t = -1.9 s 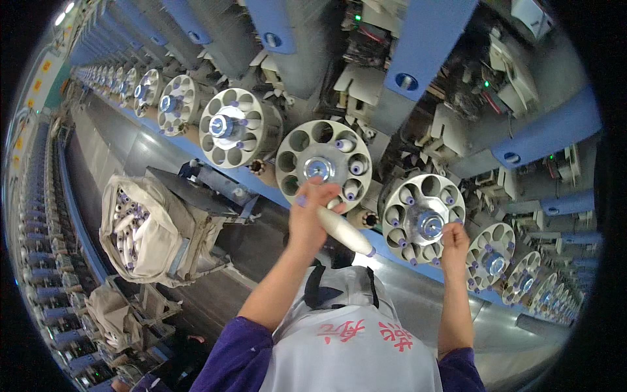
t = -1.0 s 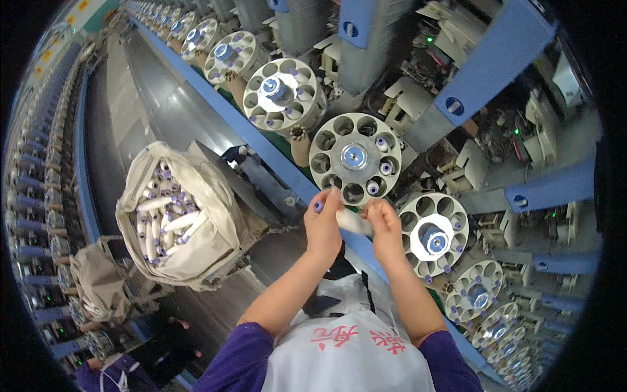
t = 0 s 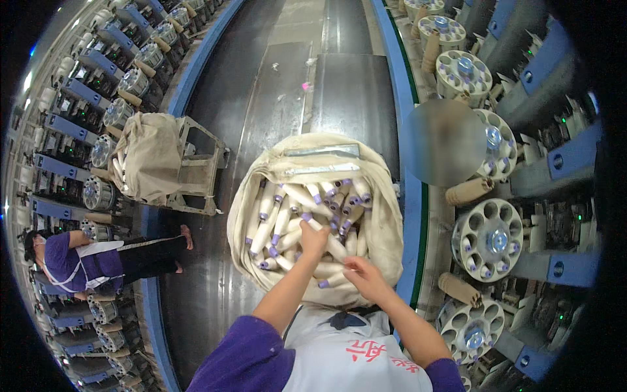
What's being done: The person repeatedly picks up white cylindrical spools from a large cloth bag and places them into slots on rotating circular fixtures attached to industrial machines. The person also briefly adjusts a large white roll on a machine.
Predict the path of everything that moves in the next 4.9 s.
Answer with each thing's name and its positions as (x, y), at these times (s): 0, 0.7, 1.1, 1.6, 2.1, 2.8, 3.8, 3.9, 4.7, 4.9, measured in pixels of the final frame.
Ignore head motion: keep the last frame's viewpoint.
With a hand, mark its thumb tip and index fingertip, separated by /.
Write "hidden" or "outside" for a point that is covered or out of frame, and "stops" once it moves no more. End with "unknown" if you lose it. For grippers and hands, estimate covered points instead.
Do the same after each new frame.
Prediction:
white yarn spool: (336, 250) (370, 192) (426, 315) (442, 348) hidden hidden hidden hidden hidden hidden
bunch of white yarn spools: hidden (282, 167) (286, 112) (418, 266) outside outside outside outside (471, 389) (468, 385)
left hand: (325, 225)/(307, 220) (313, 172)/(320, 165) (316, 127)/(324, 116) (428, 249)/(439, 238) outside outside (479, 385)/(490, 370) (480, 385)/(489, 373) (489, 379)/(488, 375) (485, 379)/(483, 376)
right hand: (349, 272)/(346, 265) (382, 216)/(377, 216) (471, 296)/(458, 289) (424, 358)/(443, 349) outside outside outside outside outside (467, 388)/(467, 388)

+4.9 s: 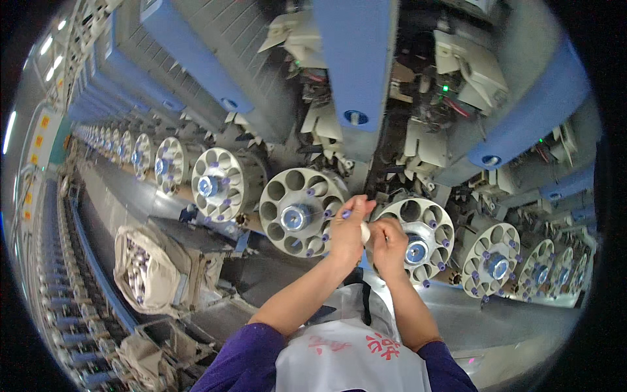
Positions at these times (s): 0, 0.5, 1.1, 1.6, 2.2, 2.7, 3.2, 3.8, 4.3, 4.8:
white yarn spool: hidden hidden hidden hidden (140, 257) (159, 236) (142, 261) (157, 252) hidden hidden
bunch of white yarn spools: hidden hidden hidden (133, 289) (137, 292) (138, 290) (149, 280) (127, 265) (209, 339) outside
left hand: (362, 201)/(367, 199) (360, 219)/(368, 212) (287, 254)/(288, 247) (147, 294)/(145, 293) (142, 283)/(144, 280) (148, 287)/(148, 287) (148, 257)/(154, 263) (124, 258)/(133, 254) (195, 332)/(204, 327) (294, 391)/(304, 389)
right hand: (375, 228)/(376, 226) (453, 237)/(451, 245) (414, 263)/(413, 242) (306, 224)/(306, 211) (138, 264)/(141, 260) (150, 229)/(154, 232) (138, 262)/(145, 266) (158, 272)/(161, 253) (217, 333)/(227, 319) outside

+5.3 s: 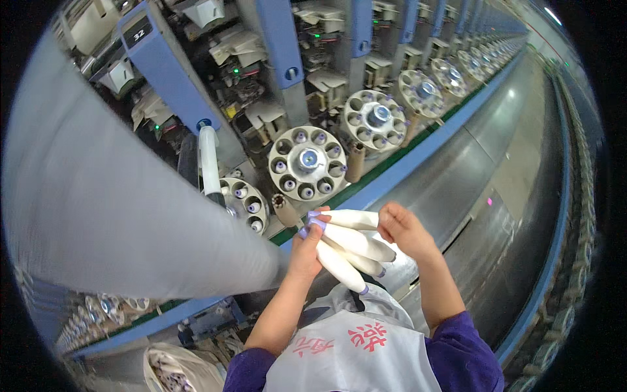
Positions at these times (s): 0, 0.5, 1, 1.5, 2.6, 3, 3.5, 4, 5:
bunch of white yarn spools: (350, 247) (293, 214) (211, 257) (190, 232) (211, 254) (227, 264) (232, 251) (229, 255) hidden
left hand: (318, 225)/(323, 213) (245, 223)/(246, 212) (189, 242)/(180, 237) (187, 225)/(183, 221) (195, 247)/(188, 245) (201, 265)/(198, 270) (197, 257)/(202, 254) (204, 258)/(212, 253) (237, 215)/(231, 218)
right hand: (378, 222)/(374, 227) (256, 218)/(262, 221) (188, 233)/(191, 232) (196, 202)/(200, 206) (192, 220)/(196, 228) (222, 249)/(219, 244) (210, 213)/(215, 218) (229, 241)/(233, 240) (332, 168)/(332, 169)

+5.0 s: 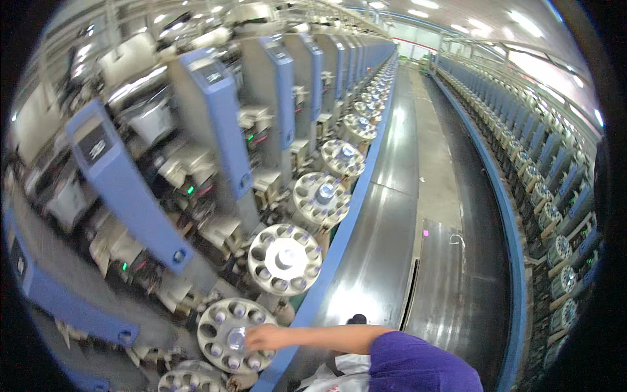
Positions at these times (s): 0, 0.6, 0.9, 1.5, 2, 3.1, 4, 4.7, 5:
brown cardboard cone: hidden hidden hidden hidden hidden (374, 76) (378, 57) (356, 38) (352, 34)
large white yarn roll: hidden hidden hidden hidden hidden hidden (363, 34) (355, 29) (347, 28)
left hand: outside (385, 205)/(380, 206) (383, 144)/(387, 147) (404, 113)/(405, 117) (397, 107)/(397, 110) (376, 74)/(369, 76) (380, 59)/(375, 56) (357, 37)/(355, 35) (353, 36)/(351, 33)
right hand: (255, 349)/(255, 347) (401, 216)/(399, 217) (428, 200)/(428, 203) (445, 161)/(445, 162) (399, 104)/(398, 104) (371, 82)/(368, 84) (381, 55)/(381, 56) (353, 24)/(352, 23) (359, 31)/(359, 31)

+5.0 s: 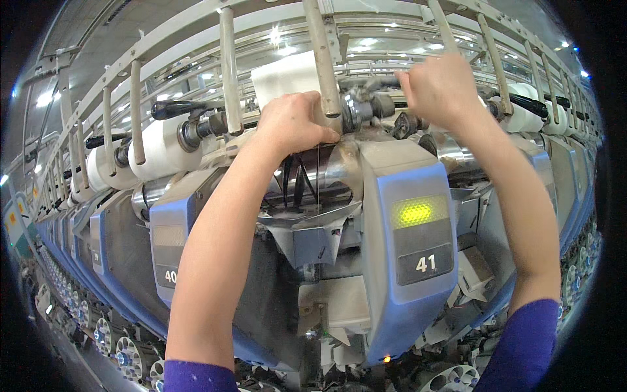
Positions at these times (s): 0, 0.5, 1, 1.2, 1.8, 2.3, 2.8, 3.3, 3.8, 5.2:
large white yarn roll: (289, 83) (432, 105) (432, 105) (432, 105) hidden hidden hidden hidden hidden hidden
black-handled cradle lever: (387, 86) (371, 95) (355, 105) (355, 105) hidden hidden hidden hidden hidden hidden
left hand: (331, 135)/(309, 115) (316, 130)/(318, 112) (280, 364)/(279, 344) outside outside outside unknown
right hand: (413, 81)/(419, 84) (348, 104)/(356, 79) (369, 349)/(374, 353) (367, 347)/(368, 354) outside outside (90, 372)/(93, 373) (98, 355)/(101, 356) (62, 317)/(63, 318) (45, 289)/(46, 289)

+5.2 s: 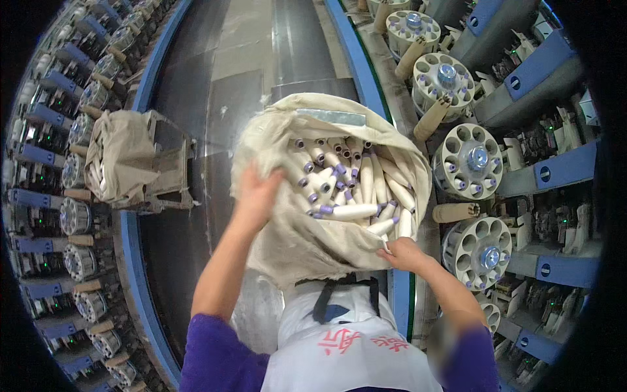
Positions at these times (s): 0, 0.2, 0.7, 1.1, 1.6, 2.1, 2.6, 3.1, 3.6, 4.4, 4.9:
large cloth bag of spools: (331, 186) (320, 166) (302, 96) stops
white yarn spool: hidden hidden (340, 157) (348, 113) (361, 140) (403, 155) (440, 227) hidden hidden hidden hidden
bunch of white yarn spools: hidden hidden (277, 153) (281, 137) (281, 105) (277, 110) (448, 215) (483, 338) (495, 321) (486, 315) (484, 324)
left hand: (269, 181)/(267, 169) (229, 175)/(226, 171) (265, 144)/(267, 153) (270, 128)/(270, 133) (304, 101)/(306, 93) (280, 126)/(291, 128) (451, 194)/(458, 199) (491, 332)/(491, 329) (510, 322)/(511, 313) (495, 307)/(501, 296) (491, 315)/(509, 278)
right hand: (374, 262)/(379, 260) (335, 250)/(334, 249) (345, 171)/(339, 160) (341, 125)/(343, 118) (366, 138)/(351, 142) (402, 166)/(398, 157) (445, 234)/(436, 222) (485, 344)/(489, 340) (505, 310)/(503, 303) (500, 303)/(502, 296) (499, 326)/(494, 325)

